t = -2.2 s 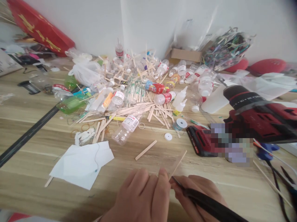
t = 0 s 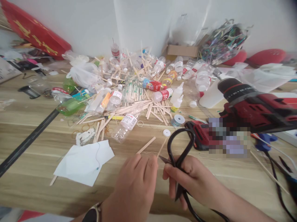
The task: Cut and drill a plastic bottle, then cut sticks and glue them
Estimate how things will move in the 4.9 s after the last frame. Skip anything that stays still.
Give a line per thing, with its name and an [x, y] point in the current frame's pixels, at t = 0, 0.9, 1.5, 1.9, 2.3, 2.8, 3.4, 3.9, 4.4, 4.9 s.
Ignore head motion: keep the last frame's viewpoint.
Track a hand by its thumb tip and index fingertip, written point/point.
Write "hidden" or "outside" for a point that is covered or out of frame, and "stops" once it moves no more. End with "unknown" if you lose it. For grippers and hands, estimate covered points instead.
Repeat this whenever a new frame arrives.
black-handled scissors: [179, 173] [176, 165] [177, 172] [177, 174] [176, 176] [166, 176] [179, 182] [176, 179] [167, 160] [168, 174]
left hand: [151, 166]/[156, 158] [148, 165]/[154, 156] [148, 166]/[154, 155] [147, 165]/[153, 156] [147, 166]/[154, 156] [148, 169]/[155, 157] [150, 168]/[156, 158] [151, 166]/[155, 155] [149, 169]/[155, 161] [147, 171]/[155, 161]
right hand: [163, 163]/[163, 180] [161, 161]/[163, 174] [160, 159]/[162, 178] [159, 160]/[161, 178] [158, 160]/[159, 178] [159, 165]/[162, 174] stops

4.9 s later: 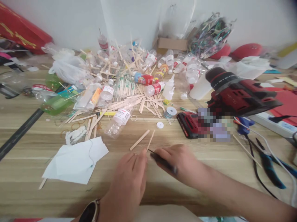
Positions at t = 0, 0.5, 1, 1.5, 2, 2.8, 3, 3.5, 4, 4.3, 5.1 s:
black-handled scissors: [162, 162] [172, 168] [174, 157] [193, 167] [186, 159] [175, 158] [184, 155] [165, 149] [159, 148] [157, 166] [158, 162]
flat wooden craft stick: [150, 142] [149, 144] [157, 142] [164, 151] [159, 154] [156, 148] [135, 131] [145, 137] [147, 138] [147, 140] [145, 141]
left hand: [142, 161]/[149, 151] [143, 161]/[149, 149] [148, 162]/[154, 146] [155, 152]/[154, 175] [157, 153]/[151, 176] [154, 151]/[150, 171] [141, 139]/[136, 159] [140, 145]/[145, 151] [138, 149]/[144, 151] [139, 155]/[144, 157] [135, 158]/[143, 156]
right hand: [154, 156]/[157, 165] [153, 154]/[156, 171] [157, 156]/[161, 170] [162, 165]/[160, 171] [160, 163]/[161, 171] [157, 158]/[158, 169] [159, 156]/[161, 166] [150, 152]/[155, 160] [147, 150]/[148, 155] [160, 153]/[150, 154] [148, 154]/[144, 157]

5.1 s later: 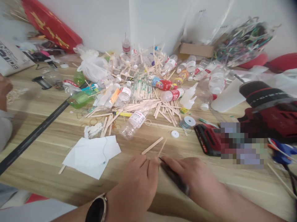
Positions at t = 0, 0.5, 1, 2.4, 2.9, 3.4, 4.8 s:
black-handled scissors: [174, 175] [170, 178] [174, 166] [178, 171] [177, 171] [180, 169] [174, 162]
flat wooden craft stick: [161, 150] [161, 150] [160, 149] [161, 152] [160, 150] [159, 154] [157, 145]
left hand: [151, 166]/[158, 166] [149, 166]/[157, 161] [148, 165]/[156, 158] [151, 168]/[159, 160] [153, 165]/[160, 157] [156, 160]/[153, 182] [148, 158]/[152, 169]
right hand: [164, 165]/[157, 166] [164, 164]/[158, 166] [162, 162]/[161, 171] [160, 165]/[158, 175] [156, 162]/[158, 176] [158, 170]/[162, 182] [159, 162]/[161, 169]

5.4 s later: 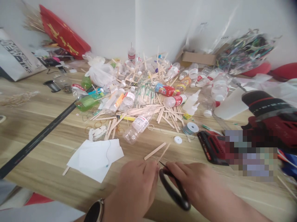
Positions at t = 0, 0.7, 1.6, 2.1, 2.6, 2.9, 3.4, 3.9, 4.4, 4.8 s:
black-handled scissors: [173, 184] [179, 173] [171, 190] [170, 188] [176, 174] [174, 178] [179, 183] [172, 168] [181, 172] [176, 164]
flat wooden craft stick: [163, 154] [162, 156] [163, 158] [161, 156] [160, 158] [162, 154] [161, 158] [161, 155] [154, 147] [159, 151]
left hand: [152, 167]/[157, 176] [150, 174]/[158, 179] [147, 176]/[154, 179] [146, 175]/[154, 176] [147, 173]/[156, 177] [147, 173]/[156, 175] [146, 174]/[155, 178] [149, 171]/[157, 173] [147, 155]/[148, 157] [152, 160]/[151, 170]
right hand: [174, 171]/[167, 176] [163, 170]/[163, 182] [168, 173]/[164, 179] [163, 170]/[163, 179] [162, 168]/[161, 181] [163, 168]/[164, 179] [162, 168]/[160, 183] [164, 169]/[162, 176] [167, 169]/[167, 175] [163, 164]/[164, 171]

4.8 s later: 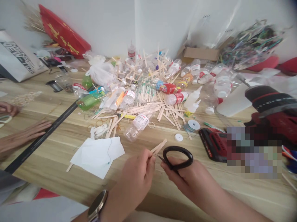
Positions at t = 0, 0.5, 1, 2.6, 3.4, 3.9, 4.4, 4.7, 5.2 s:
black-handled scissors: [175, 162] [168, 170] [164, 179] [169, 174] [185, 168] [200, 175] [188, 170] [184, 170] [183, 178]
flat wooden craft stick: [159, 149] [161, 151] [161, 152] [161, 149] [162, 154] [155, 145] [163, 150] [164, 151] [163, 157]
left hand: [151, 157]/[151, 167] [150, 160]/[153, 170] [151, 163]/[152, 175] [150, 164]/[157, 167] [160, 164]/[161, 172] [154, 149]/[156, 159] [158, 161]/[157, 178] [157, 163]/[159, 177] [153, 173]/[159, 167]
right hand: [163, 162]/[164, 168] [175, 165]/[166, 168] [180, 169]/[169, 169] [166, 162]/[163, 165] [166, 165]/[166, 174] [173, 170]/[174, 182] [169, 167]/[167, 172] [168, 166]/[169, 172] [163, 168]/[165, 184]

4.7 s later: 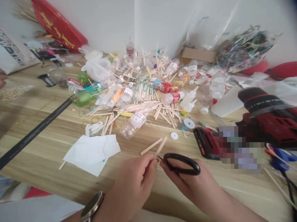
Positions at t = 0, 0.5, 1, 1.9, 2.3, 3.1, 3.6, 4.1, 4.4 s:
black-handled scissors: [179, 166] [177, 174] [174, 171] [179, 172] [172, 167] [162, 147] stops
flat wooden craft stick: [160, 148] [158, 154] [157, 151] [147, 144] [150, 145] [139, 138] [132, 133] [125, 136] [133, 135]
left hand: [153, 160]/[155, 173] [148, 169]/[155, 164] [146, 168]/[152, 166] [142, 152]/[143, 162] [142, 150]/[143, 158] unknown
right hand: [164, 163]/[164, 169] [158, 165]/[159, 180] [158, 164]/[157, 174] [170, 168]/[178, 175] [173, 172]/[173, 174] [151, 96]/[152, 93] [135, 70]/[135, 72] [161, 151]/[141, 143] [161, 164]/[142, 150]

